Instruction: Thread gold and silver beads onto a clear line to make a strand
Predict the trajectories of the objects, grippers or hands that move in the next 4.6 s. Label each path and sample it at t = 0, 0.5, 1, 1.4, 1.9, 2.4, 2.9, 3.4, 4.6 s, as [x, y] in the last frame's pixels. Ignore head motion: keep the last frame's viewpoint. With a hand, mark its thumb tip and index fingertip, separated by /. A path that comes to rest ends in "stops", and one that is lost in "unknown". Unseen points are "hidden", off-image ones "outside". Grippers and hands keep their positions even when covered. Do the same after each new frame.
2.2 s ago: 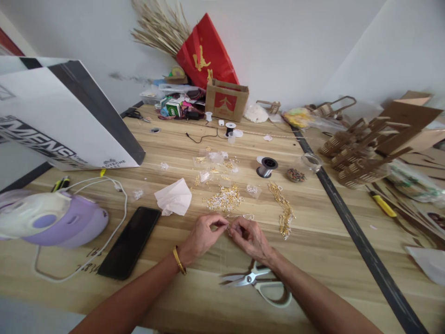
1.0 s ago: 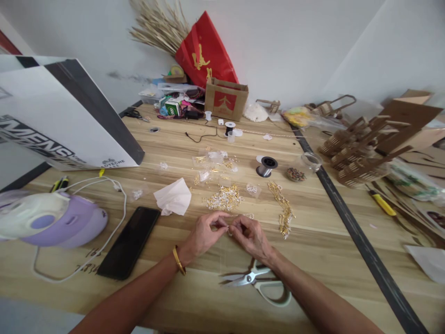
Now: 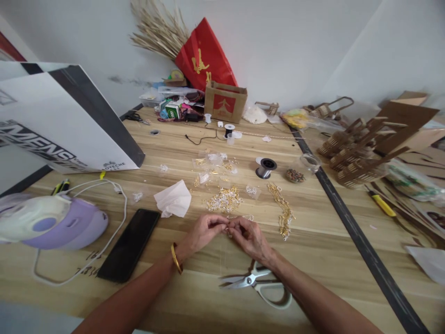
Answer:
clear line with gold and silver beads: [229, 232] [228, 232] [229, 233] [229, 233] [227, 235] [226, 241] [226, 239] [227, 240] [225, 232]
left hand: [227, 228]/[232, 226] [227, 232]/[230, 232] [225, 229]/[226, 233] [221, 235]/[222, 239] [215, 241]/[217, 243] [222, 235]/[224, 237] [207, 226]/[208, 229] [200, 229]/[201, 233] [223, 230]/[222, 230]
right hand: [230, 230]/[229, 232] [229, 232]/[230, 236] [230, 228]/[229, 232] [234, 223]/[233, 231] [230, 229]/[229, 229] [225, 238]/[227, 239] [227, 235]/[226, 238] stops

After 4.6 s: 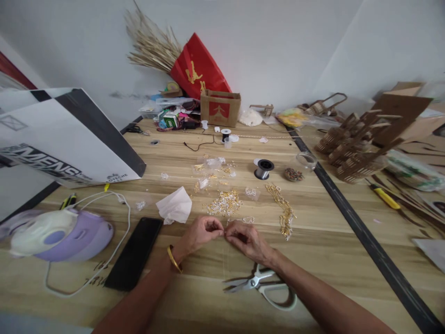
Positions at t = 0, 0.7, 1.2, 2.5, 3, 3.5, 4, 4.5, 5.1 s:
left hand: [223, 233]/[222, 234] [224, 233]/[225, 235] [223, 233]/[224, 234] [224, 234]/[226, 237] [223, 233]/[223, 237] [224, 229]/[223, 231] [225, 228]/[221, 230] [226, 225]/[223, 227] [232, 229]/[229, 232]

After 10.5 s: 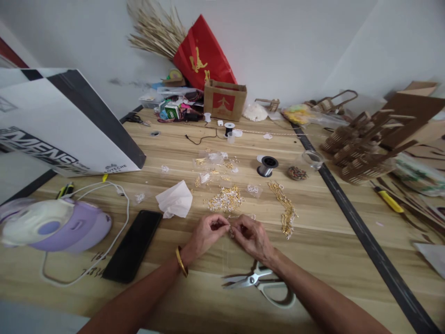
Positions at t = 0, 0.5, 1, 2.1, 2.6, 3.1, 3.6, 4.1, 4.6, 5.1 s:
left hand: [229, 228]/[229, 228] [229, 227]/[228, 228] [229, 226]/[228, 227] [231, 228]/[230, 227] [233, 230]/[231, 227] [231, 227]/[230, 220] [228, 228]/[233, 221] [228, 229]/[233, 221] [227, 229]/[233, 217] [227, 226]/[233, 216]
right hand: [232, 228]/[234, 233] [232, 229]/[234, 234] [232, 229]/[235, 234] [232, 229]/[233, 233] [233, 228]/[233, 231] [232, 227]/[232, 228] stops

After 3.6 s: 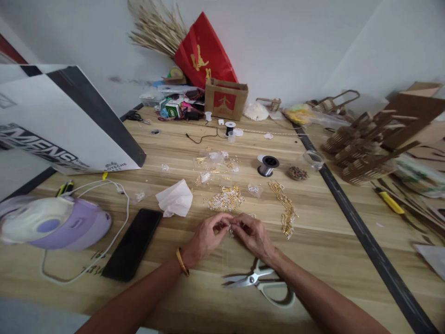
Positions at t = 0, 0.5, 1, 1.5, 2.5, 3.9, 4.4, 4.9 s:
left hand: [228, 228]/[234, 220] [228, 228]/[233, 220] [228, 228]/[233, 217] [228, 226]/[233, 216] [233, 224]/[233, 226] [234, 217]/[236, 220] stops
right hand: [233, 226]/[229, 225] [232, 227]/[231, 229] [231, 228]/[230, 228] [232, 226]/[231, 227] [235, 222]/[235, 225] [237, 217]/[235, 222] [238, 217]/[237, 222] [238, 218]/[234, 217]

